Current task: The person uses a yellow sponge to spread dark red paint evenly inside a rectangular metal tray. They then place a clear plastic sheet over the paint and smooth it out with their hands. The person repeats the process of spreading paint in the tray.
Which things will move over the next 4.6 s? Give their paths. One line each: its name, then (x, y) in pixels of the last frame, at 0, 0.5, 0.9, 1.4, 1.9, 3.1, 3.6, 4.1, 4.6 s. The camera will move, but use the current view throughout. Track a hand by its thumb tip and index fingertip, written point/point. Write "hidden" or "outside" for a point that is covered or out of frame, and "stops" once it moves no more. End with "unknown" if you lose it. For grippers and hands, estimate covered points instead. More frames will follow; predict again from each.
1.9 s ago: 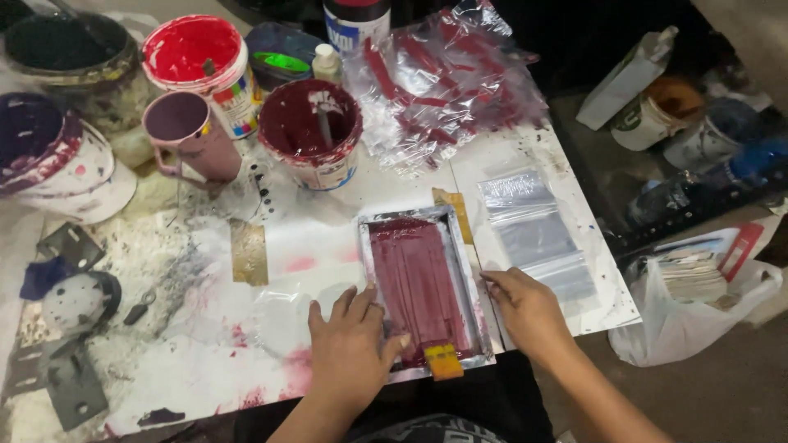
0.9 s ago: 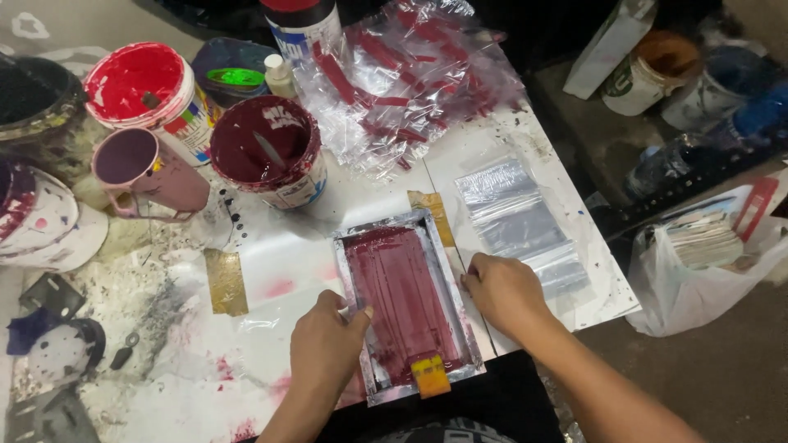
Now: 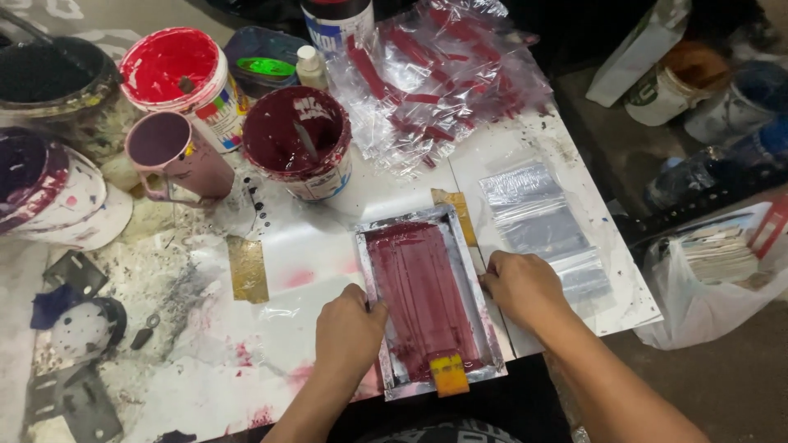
rectangular metal screen frame with dark red paint: (427, 302) (377, 291) (339, 321) (358, 322) (364, 320) stops
small yellow sponge squeegee: (449, 375) (397, 378) (364, 398) (382, 398) stops
left hand: (379, 304)/(367, 319) (325, 304)/(318, 316) (287, 330)/(277, 342) (308, 331)/(299, 339) (316, 326)/(305, 339) (317, 326)/(300, 346) (318, 324)/(301, 345) (314, 328)/(300, 344) (312, 327)/(301, 343)
right hand: (486, 277)/(496, 286) (480, 279)/(496, 286) (491, 283)/(496, 279) (452, 393)/(439, 365) (455, 402)/(445, 372) stops

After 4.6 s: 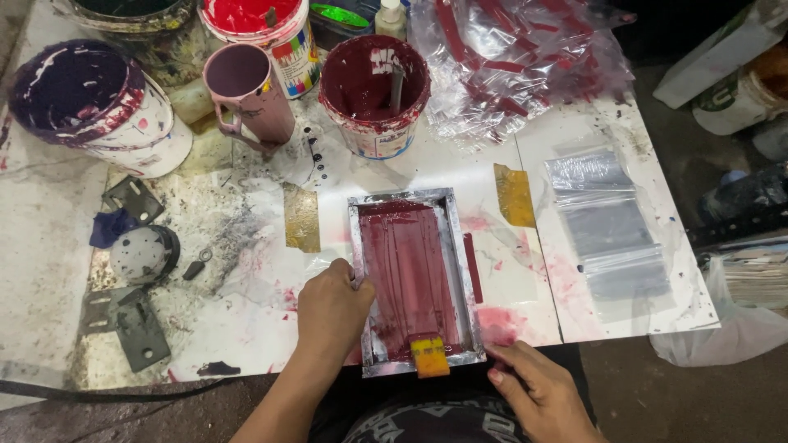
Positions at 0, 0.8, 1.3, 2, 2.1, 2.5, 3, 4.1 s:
small yellow sponge squeegee: (430, 357) (430, 357) (427, 356) (427, 291) (416, 250) (375, 211) (417, 336) (421, 293)
left hand: (362, 282)/(350, 296) (372, 280)/(352, 287) (400, 347)/(372, 293) (402, 360)/(370, 291) stops
right hand: (496, 375)/(489, 344) (496, 372)/(489, 346) (423, 377)/(420, 339) (432, 293)/(437, 293) (424, 254)/(428, 249) (377, 213)/(384, 211) (434, 348)/(434, 348) (422, 296)/(419, 289)

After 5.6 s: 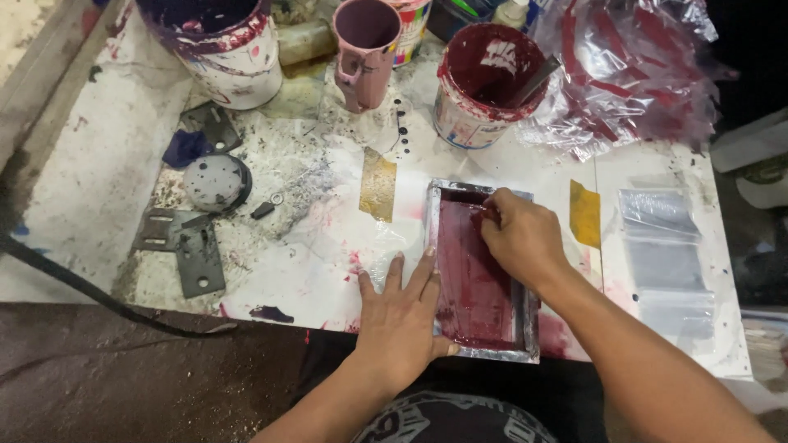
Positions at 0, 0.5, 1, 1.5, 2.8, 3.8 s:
small yellow sponge squeegee: (489, 218) (482, 232) (483, 329) (499, 227) (477, 229) (468, 273)
right hand: (491, 220)/(494, 219) (487, 238)/(477, 223) (485, 336)/(483, 334) (509, 219)/(499, 222) (482, 235)/(490, 241) (485, 286)/(470, 268)

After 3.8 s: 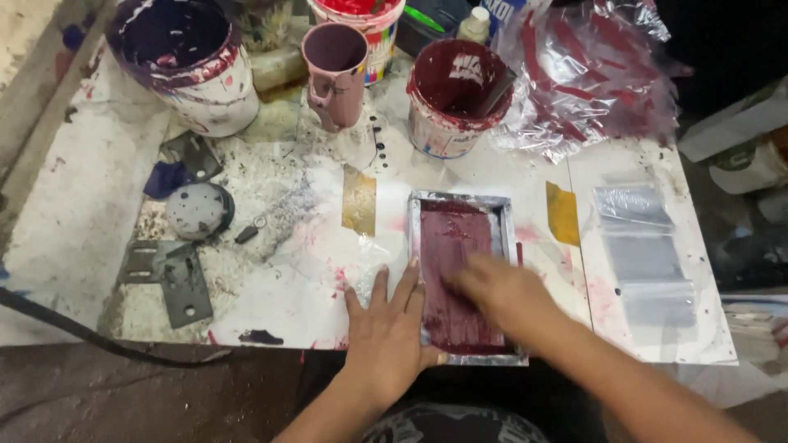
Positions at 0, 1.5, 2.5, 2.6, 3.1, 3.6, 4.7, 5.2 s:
small yellow sponge squeegee: (452, 282) (449, 236) (463, 315) (464, 348) (477, 262) (472, 221) (479, 267) (464, 287)
right hand: (470, 293)/(454, 276) (450, 237)/(462, 241) (478, 328)/(461, 310) (473, 356)/(467, 353) (486, 260)/(488, 255) (469, 222)/(472, 224) (481, 267)/(485, 261) (475, 300)/(463, 282)

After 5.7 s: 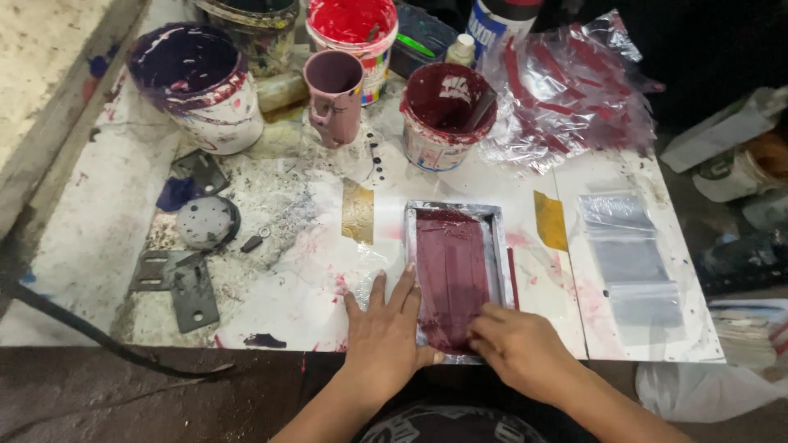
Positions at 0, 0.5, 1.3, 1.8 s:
small yellow sponge squeegee: (474, 336) (450, 224) (456, 348) (463, 231)
right hand: (472, 340)/(476, 338) (457, 225)/(451, 218) (462, 356)/(459, 350) (467, 231)/(464, 226)

